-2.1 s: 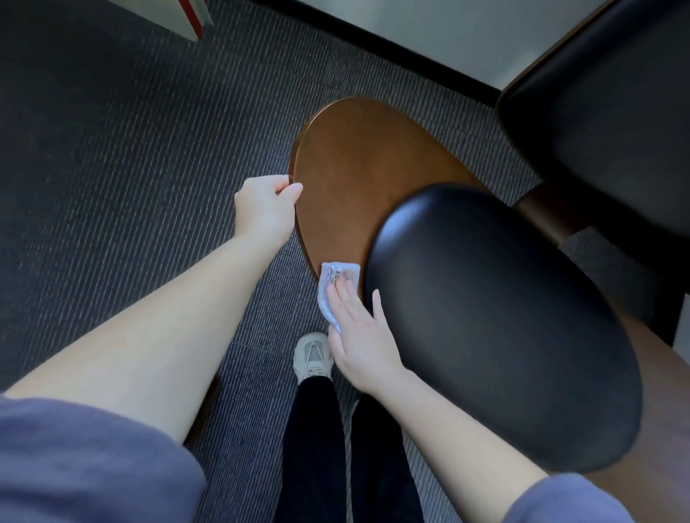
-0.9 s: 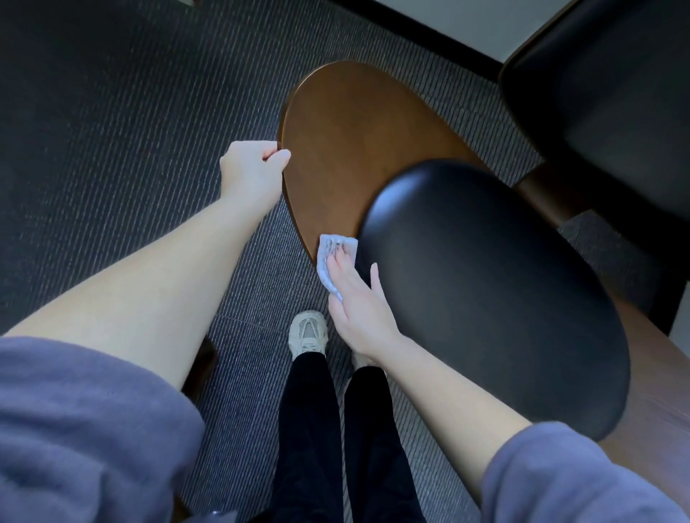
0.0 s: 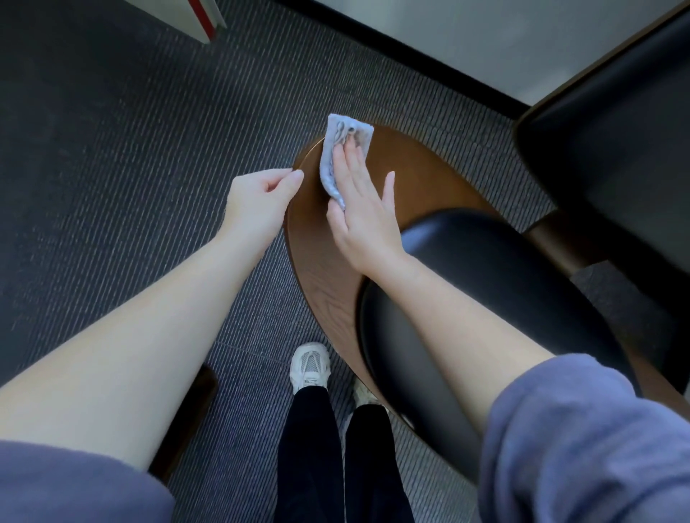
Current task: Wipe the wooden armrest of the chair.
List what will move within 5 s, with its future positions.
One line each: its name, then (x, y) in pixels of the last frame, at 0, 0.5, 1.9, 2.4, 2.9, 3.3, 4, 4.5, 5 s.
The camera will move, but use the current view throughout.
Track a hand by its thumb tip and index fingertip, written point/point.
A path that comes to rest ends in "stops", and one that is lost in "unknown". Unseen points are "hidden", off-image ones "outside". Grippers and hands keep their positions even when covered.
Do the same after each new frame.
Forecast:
light blue cleaning cloth: (344, 148) (415, 147) (484, 186) (401, 150) (381, 132) (361, 148) (327, 174) (324, 220) (331, 268)
left hand: (301, 170)/(304, 197) (292, 157)/(300, 183) (293, 158)/(300, 177) (292, 158)/(301, 179) (297, 156)/(299, 187) (303, 153)/(317, 178) (291, 185)/(311, 186) (287, 187)/(288, 202) (289, 183)/(294, 202)
right hand: (336, 199)/(343, 144) (403, 182)/(418, 144) (464, 191)/(486, 185) (381, 189)/(400, 150) (368, 180)/(381, 129) (350, 201)/(359, 154) (317, 230)/(325, 177) (321, 275)/(322, 221) (335, 320)/(328, 271)

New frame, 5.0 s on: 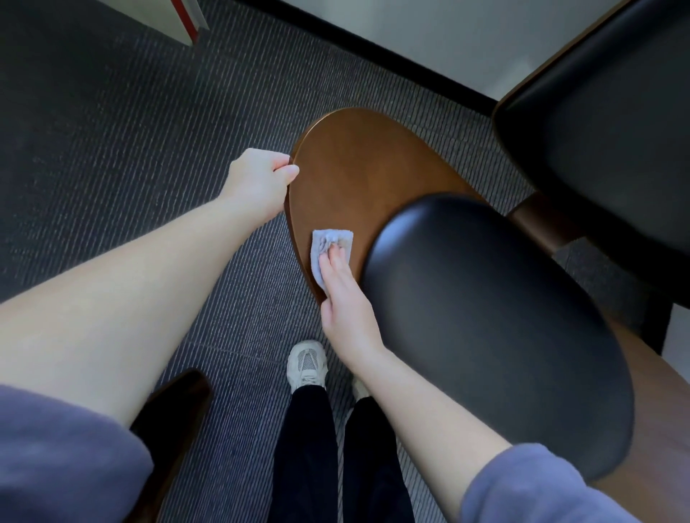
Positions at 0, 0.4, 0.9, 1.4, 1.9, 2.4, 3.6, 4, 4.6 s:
light blue cleaning cloth: (331, 251) (330, 224) (342, 295) (346, 334) (339, 296) (353, 215) (432, 167) (448, 176) (447, 174)
left hand: (289, 166)/(294, 186) (287, 164)/(283, 189) (286, 164)/(280, 188) (285, 164)/(285, 187) (288, 165)/(290, 188) (287, 165)/(282, 179) (275, 181)/(280, 180) (276, 188)/(279, 180) (281, 168)/(280, 178)
right hand: (338, 302)/(328, 254) (338, 274)/(328, 224) (354, 343)/(339, 297) (346, 380)/(344, 334) (326, 355)/(337, 299) (343, 257)/(348, 214) (420, 178)/(437, 163) (485, 162)/(462, 170) (443, 202)/(442, 180)

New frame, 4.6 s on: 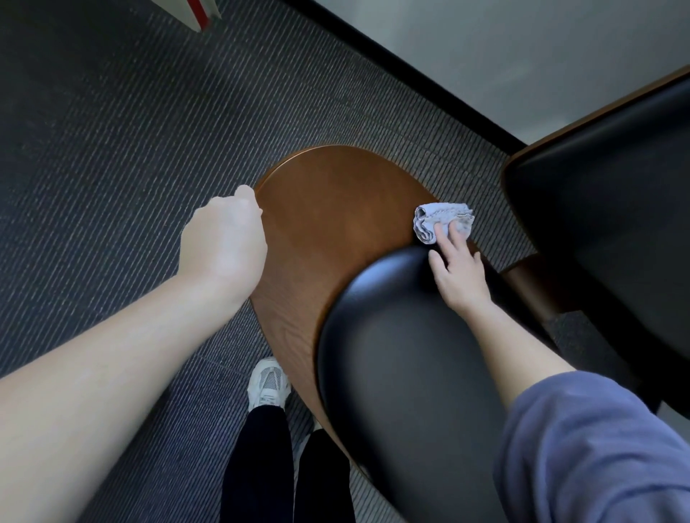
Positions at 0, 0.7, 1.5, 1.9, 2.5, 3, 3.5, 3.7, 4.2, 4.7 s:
light blue cleaning cloth: (443, 222) (437, 216) (364, 180) (417, 196) (385, 200) (330, 239) (298, 294) (289, 313) (288, 373) (303, 395)
left hand: (242, 203)/(240, 212) (244, 200)/(237, 212) (247, 201)/(244, 217) (249, 200)/(242, 216) (250, 198)/(244, 213) (250, 203)/(233, 225) (247, 232)/(236, 261) (245, 254)/(239, 276) (244, 249)/(248, 263) (243, 248)/(248, 261)
right hand: (433, 252)/(437, 226) (408, 247)/(426, 214) (332, 220)/(343, 178) (386, 192)/(414, 182) (355, 212)/(381, 189) (297, 271)/(322, 232) (275, 343)/(281, 290) (270, 365)/(273, 310) (307, 431)/(293, 385) (343, 430)/(311, 399)

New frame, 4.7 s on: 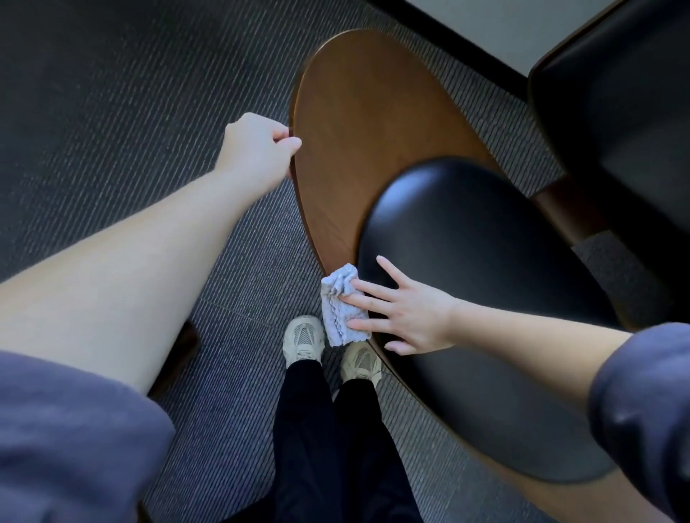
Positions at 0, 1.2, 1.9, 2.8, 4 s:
light blue cleaning cloth: (344, 305) (375, 117) (400, 70) (345, 240) (434, 103)
right hand: (385, 336)/(352, 309) (361, 181)/(364, 125) (377, 126)/(389, 72) (381, 269)/(348, 253) (440, 125)/(446, 109)

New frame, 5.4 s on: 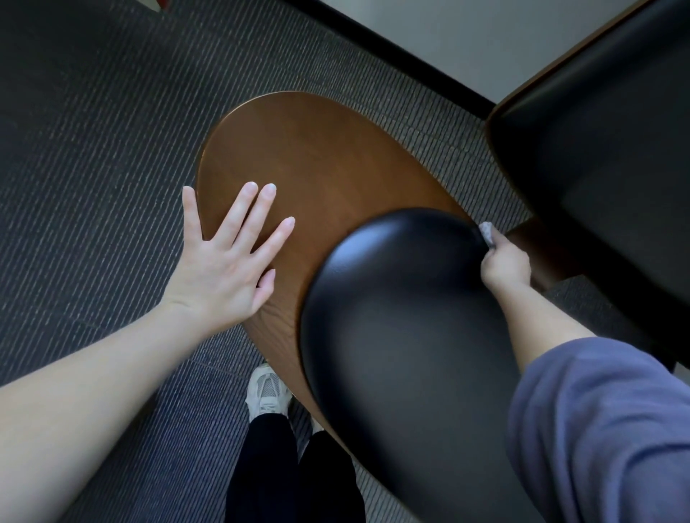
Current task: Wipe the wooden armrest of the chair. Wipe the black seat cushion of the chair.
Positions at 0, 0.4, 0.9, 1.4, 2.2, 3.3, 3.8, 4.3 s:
light blue cleaning cloth: (486, 234) (431, 202) (367, 228) (325, 370) (354, 406) (413, 220) (482, 222) (440, 223)
left hand: (270, 263)/(283, 214) (270, 262)/(283, 213) (269, 261)/(283, 214) (267, 264)/(282, 216) (315, 337)/(317, 269) unknown
right hand: (498, 252)/(487, 225) (443, 221)/(420, 199) (380, 252)/(353, 237) (326, 398)/(313, 395) (372, 449)/(341, 429) (419, 233)/(417, 203) (484, 229)/(486, 213) (445, 244)/(435, 209)

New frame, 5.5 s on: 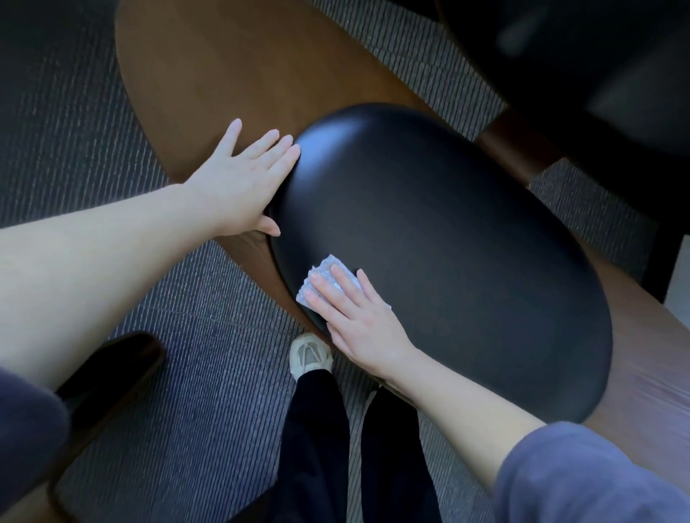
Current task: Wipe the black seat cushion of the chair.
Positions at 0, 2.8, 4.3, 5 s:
light blue cleaning cloth: (330, 287) (379, 192) (372, 297) (451, 139)
left hand: (281, 229)/(292, 140) (333, 252)/(308, 148) (332, 271)/(333, 170) (382, 261)/(359, 140)
right hand: (334, 314)/(311, 286) (389, 231)/(369, 195) (397, 324)/(361, 298) (455, 161)/(456, 122)

